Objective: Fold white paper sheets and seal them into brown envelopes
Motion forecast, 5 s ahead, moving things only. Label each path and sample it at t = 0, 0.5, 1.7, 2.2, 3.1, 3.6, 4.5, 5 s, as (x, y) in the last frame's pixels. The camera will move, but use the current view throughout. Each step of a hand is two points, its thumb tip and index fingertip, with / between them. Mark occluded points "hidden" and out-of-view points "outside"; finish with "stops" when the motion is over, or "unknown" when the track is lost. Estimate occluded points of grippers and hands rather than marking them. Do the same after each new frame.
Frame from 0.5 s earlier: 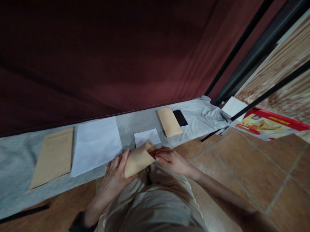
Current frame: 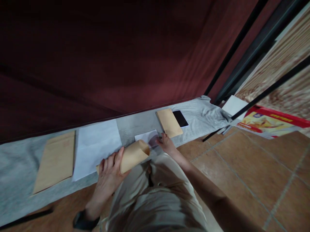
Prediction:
small brown envelope: (129, 159) (124, 158) (125, 159) (130, 158) (134, 157) (135, 155) (137, 138) (140, 135)
small folded white paper: (147, 139) (147, 140) (151, 145) (148, 149) (150, 145) (152, 145) hidden hidden
left hand: (125, 166)/(122, 149) (122, 167)/(116, 150) (123, 167)/(119, 150) (128, 168)/(125, 150) (132, 165)/(130, 148) (133, 163)/(133, 146) (148, 153)/(145, 150) (149, 150)/(145, 148)
right hand: (157, 141)/(159, 135) (153, 142)/(158, 136) (161, 144)/(161, 148) (151, 148)/(150, 153) (149, 151)/(150, 152) (151, 150)/(151, 146) (153, 144)/(155, 146) (154, 141)/(154, 141)

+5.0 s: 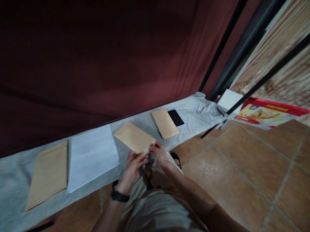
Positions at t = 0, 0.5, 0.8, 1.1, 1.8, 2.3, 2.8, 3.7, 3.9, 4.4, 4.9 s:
left hand: (145, 153)/(140, 152) (139, 151)/(135, 146) (136, 152)/(132, 148) (137, 133)/(137, 126) (143, 134)/(143, 126) (146, 155)/(146, 145) (146, 161)/(145, 149) (141, 158)/(143, 152) (140, 156)/(143, 152) (138, 153)/(140, 151) (136, 152)/(135, 151)
right hand: (149, 144)/(150, 144) (154, 141)/(152, 139) (148, 147)/(143, 142) (147, 149)/(143, 144) (147, 149)/(143, 144) (149, 147)/(144, 144) (139, 132)/(136, 127) (152, 153)/(148, 147) (150, 150)/(147, 147) (151, 146)/(149, 145) (151, 145)/(150, 142)

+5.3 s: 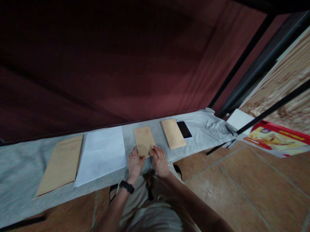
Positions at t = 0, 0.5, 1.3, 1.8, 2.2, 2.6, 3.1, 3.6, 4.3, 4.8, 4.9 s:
small brown envelope: (145, 142) (146, 142) (145, 141) (145, 141) (145, 141) (145, 141) (145, 141) (145, 141) (145, 142) (147, 134) (148, 134)
left hand: (143, 155)/(137, 148) (143, 157)/(142, 147) (154, 142)/(154, 135) (149, 135)/(149, 129) (152, 144)/(155, 137) (152, 155)/(156, 147) (152, 166)/(154, 154) (147, 170)/(146, 156) (143, 158)/(141, 151) (150, 150)/(148, 144) (147, 148)/(145, 145)
right hand: (155, 158)/(150, 151) (147, 166)/(146, 157) (152, 164)/(149, 154) (152, 164)/(149, 154) (152, 164)/(149, 155) (153, 164)/(151, 156) (155, 165)/(153, 155) (157, 162)/(154, 154) (148, 165)/(147, 156) (154, 150)/(151, 148) (155, 146)/(153, 148)

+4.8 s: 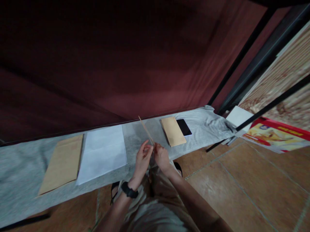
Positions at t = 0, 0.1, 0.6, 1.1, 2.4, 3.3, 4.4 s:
small brown envelope: (147, 132) (148, 132) (144, 141) (145, 140) (145, 140) (145, 140) (147, 137)
left hand: (150, 147)/(148, 142) (148, 146)/(145, 143) (144, 153)/(140, 147) (145, 138)/(143, 131) (155, 160)/(157, 149) (148, 172)/(147, 159) (146, 155)/(147, 156)
right hand: (154, 148)/(151, 146) (156, 143)/(153, 146) (157, 152)/(153, 154) (153, 160)/(150, 152) (157, 157)/(153, 153) (159, 155)/(157, 149) unknown

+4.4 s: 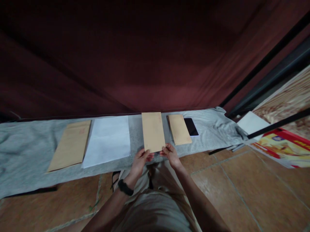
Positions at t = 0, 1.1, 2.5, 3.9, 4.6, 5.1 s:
small brown envelope: (153, 131) (173, 126) (179, 129) stops
white paper sheet: (108, 140) (108, 140) (108, 140) (148, 142) (150, 138) (149, 138)
left hand: (150, 149)/(151, 150) (173, 142)/(171, 144) (138, 153)/(133, 145) (151, 161)/(158, 153) (140, 158)/(148, 149) (159, 137)/(158, 130)

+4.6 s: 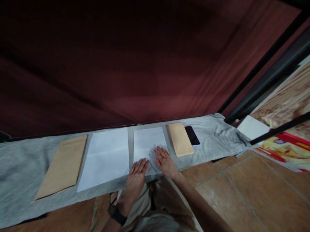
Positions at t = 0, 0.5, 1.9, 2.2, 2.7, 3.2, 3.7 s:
left hand: (140, 175)/(148, 163) (159, 149)/(158, 141) (137, 143)/(133, 144) (136, 143)/(135, 144) (135, 143)/(134, 144) (153, 151)/(151, 143) (148, 158)/(144, 149)
right hand: (156, 160)/(154, 152) (154, 162)/(152, 154) (149, 146)/(148, 139) (148, 145)/(147, 138) (154, 144)/(154, 136) (156, 144)/(157, 136) (159, 156)/(159, 147)

